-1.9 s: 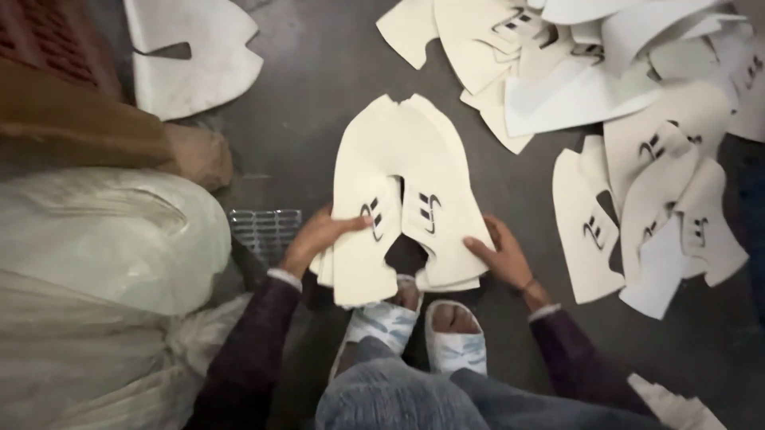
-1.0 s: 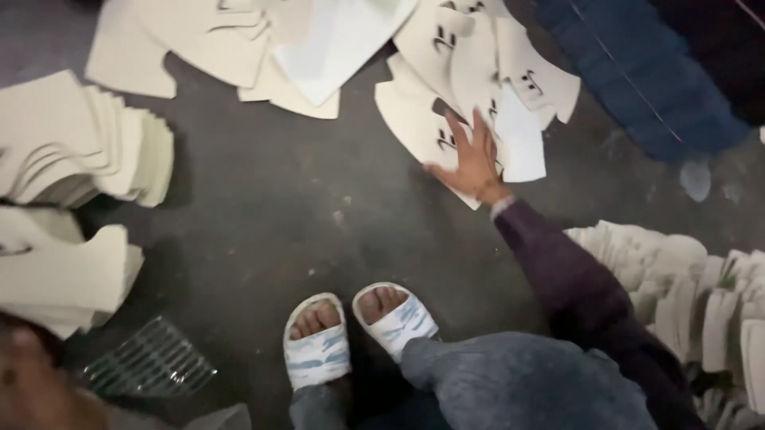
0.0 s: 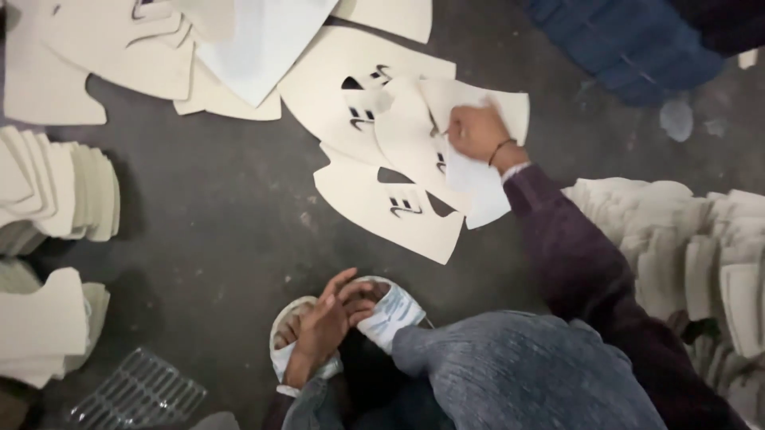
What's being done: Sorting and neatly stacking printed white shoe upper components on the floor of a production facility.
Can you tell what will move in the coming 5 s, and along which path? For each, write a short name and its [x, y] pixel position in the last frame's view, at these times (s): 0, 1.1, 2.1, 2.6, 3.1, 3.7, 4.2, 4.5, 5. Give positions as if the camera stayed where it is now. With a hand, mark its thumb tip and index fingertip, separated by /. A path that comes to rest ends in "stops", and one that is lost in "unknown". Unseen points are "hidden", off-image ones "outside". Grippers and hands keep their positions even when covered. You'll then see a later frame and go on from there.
stack of printed cream shoe uppers: hidden [351, 289] [303, 283] [307, 295] [294, 298] [311, 291] [317, 289] [320, 288] [298, 297]
printed cream shoe upper: [388, 203] [388, 203] [388, 203] [388, 203] [388, 203] [425, 154] [438, 159] [297, 257] hidden
printed cream shoe upper: [353, 86] [353, 86] [353, 86] [353, 86] [296, 213] hidden hidden hidden hidden
printed cream shoe upper: [484, 113] [484, 113] [435, 139] [302, 273] hidden hidden hidden hidden hidden
left hand: [327, 294]/[352, 269] [313, 299]/[332, 280] [232, 314]/[288, 270] [257, 315]/[304, 286] [223, 325]/[270, 273] [270, 314]/[302, 284] [283, 310]/[308, 278] [292, 310]/[316, 276] [232, 319]/[280, 287]
right hand: [451, 135]/[462, 117] [310, 262]/[291, 232] [425, 171]/[422, 152] [326, 235]/[323, 213] [357, 289]/[338, 278] [404, 204]/[406, 182] [413, 190]/[414, 174] [327, 287]/[312, 275] [236, 158]/[160, 127]

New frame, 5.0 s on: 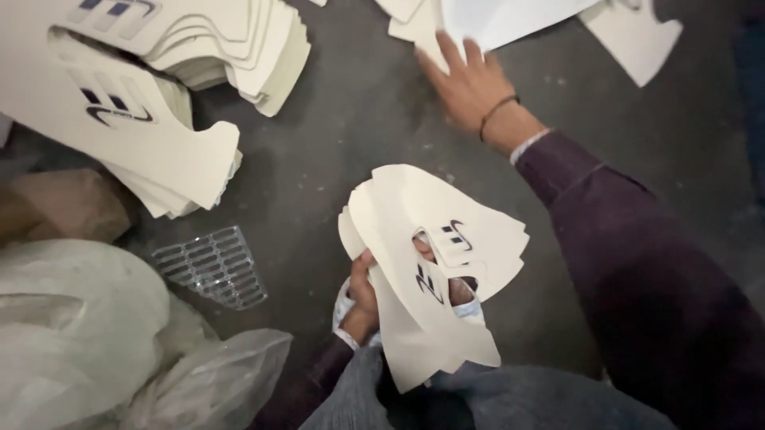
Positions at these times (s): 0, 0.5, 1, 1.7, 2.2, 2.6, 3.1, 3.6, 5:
printed cream shoe upper: hidden hidden [453, 173] [542, 202] [542, 202] [542, 202] [542, 202] [542, 202] [451, 154]
white shoe upper: hidden hidden [652, 112] [686, 129] [739, 154] stops
left hand: [366, 249]/[412, 246] [361, 261]/[396, 255] [351, 252]/[398, 242] [364, 250]/[396, 235] [371, 259]/[388, 253] [367, 257]/[398, 249] [368, 241]/[423, 240] [370, 244]/[430, 241] [374, 251]/[405, 235]
right hand: [449, 114]/[417, 51] [423, 26]/outside [593, 205]/[582, 189] [664, 274]/[673, 257] [448, 316]/[427, 299] [454, 294]/[456, 256] [604, 255]/[611, 246] [546, 264]/[606, 254] [473, 249]/[466, 222]

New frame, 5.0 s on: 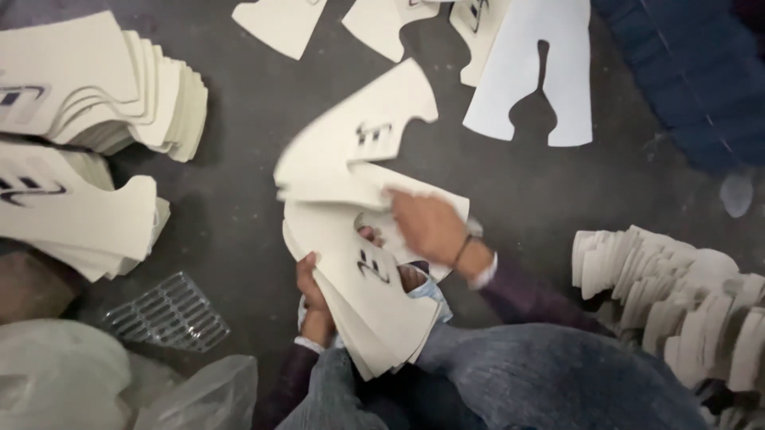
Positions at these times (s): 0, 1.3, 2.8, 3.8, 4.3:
stack of printed cream shoe uppers: [365, 263] [356, 248] [359, 280] [368, 208] [375, 200]
printed cream shoe upper: [480, 30] [463, 92] hidden hidden hidden
white shoe upper: [535, 72] [535, 72] [402, 233] hidden hidden
left hand: [309, 260]/[341, 237] [280, 255]/[311, 232] [319, 266]/[348, 255] [289, 246]/[261, 211] [267, 257]/[254, 233]
right hand: [393, 232]/[381, 209] [401, 156]/[434, 119] [450, 211]/[443, 191] [453, 231]/[445, 192] [426, 191]/[418, 180]

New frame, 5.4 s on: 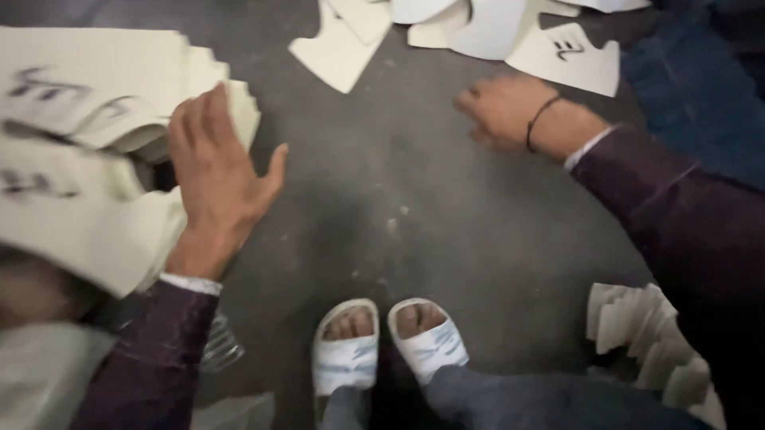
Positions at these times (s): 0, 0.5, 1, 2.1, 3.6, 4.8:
stack of printed cream shoe uppers: hidden hidden hidden hidden [356, 266] [381, 262]
white shoe upper: hidden hidden hidden [595, 27] [568, 69] [568, 69]
printed cream shoe upper: [571, 54] [571, 54] [571, 54] [591, 195] [560, 228] [560, 228]
left hand: [274, 143]/[201, 85] [373, 118]/[356, 43] [340, 104]/[328, 87] [350, 106]/[346, 83] [308, 302]/[339, 279] [316, 252]/[374, 231]
right hand: [479, 134]/[468, 107] [504, 42]/outside outside [482, 180]/[507, 94] [462, 180]/[479, 170] [582, 190]/[586, 174]

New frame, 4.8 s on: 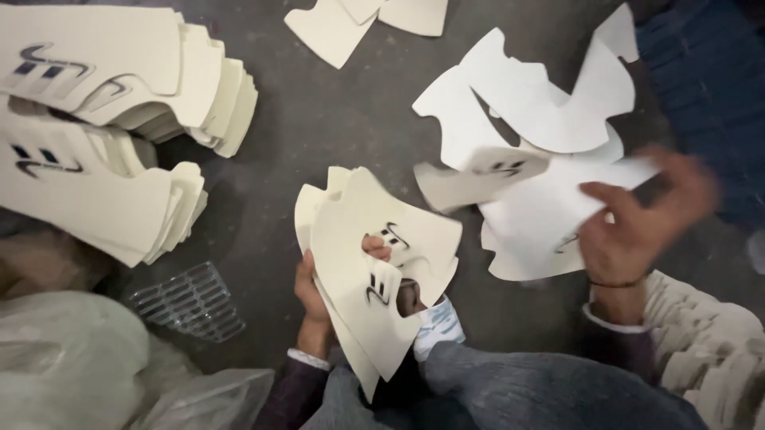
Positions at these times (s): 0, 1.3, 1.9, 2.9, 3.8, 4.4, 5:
stack of printed cream shoe uppers: [373, 263] [396, 282] [392, 272] [387, 269] [391, 264] [385, 267] [384, 265]
white shoe upper: [556, 96] [556, 96] [556, 96] [556, 96] [556, 96] [494, 124] [402, 255]
left hand: [308, 252]/[369, 230] [333, 259]/[378, 244] [321, 262]/[342, 246] [314, 256]/[353, 239] [317, 268]/[382, 254] [301, 258]/[378, 231] [323, 255]/[374, 240]
right hand: [579, 206]/[586, 189] [529, 235]/[537, 214] [440, 248]/[450, 212] [375, 300]/[360, 263] [523, 194]/[539, 190] [533, 190]/[526, 170] [410, 265]/[422, 211]

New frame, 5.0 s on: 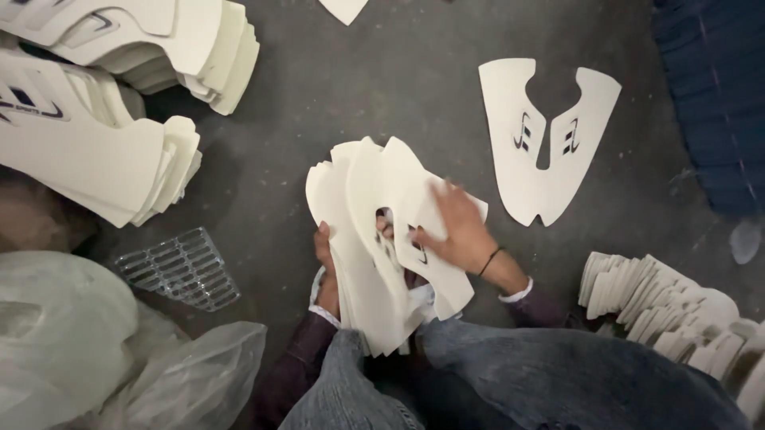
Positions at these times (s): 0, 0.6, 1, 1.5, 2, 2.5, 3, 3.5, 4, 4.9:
stack of printed cream shoe uppers: [385, 239] [396, 230] [397, 227] [403, 233] [380, 188] [31, 32] outside stops
printed cream shoe upper: [546, 143] [527, 131] [526, 83] hidden hidden hidden hidden hidden hidden hidden
left hand: [320, 226]/[373, 213] [341, 229]/[384, 202] [344, 234]/[385, 203] [369, 262]/[406, 250] [342, 222]/[335, 179] outside outside [343, 89]/outside [345, 76]/[320, 5] [349, 91]/[324, 48]
right hand: [411, 240]/[426, 184] [514, 178]/[521, 172] [507, 179]/[512, 168] [449, 221]/[459, 151] [464, 175]/[477, 125] [424, 171]/[426, 138] [526, 129]/[512, 97] outside outside outside

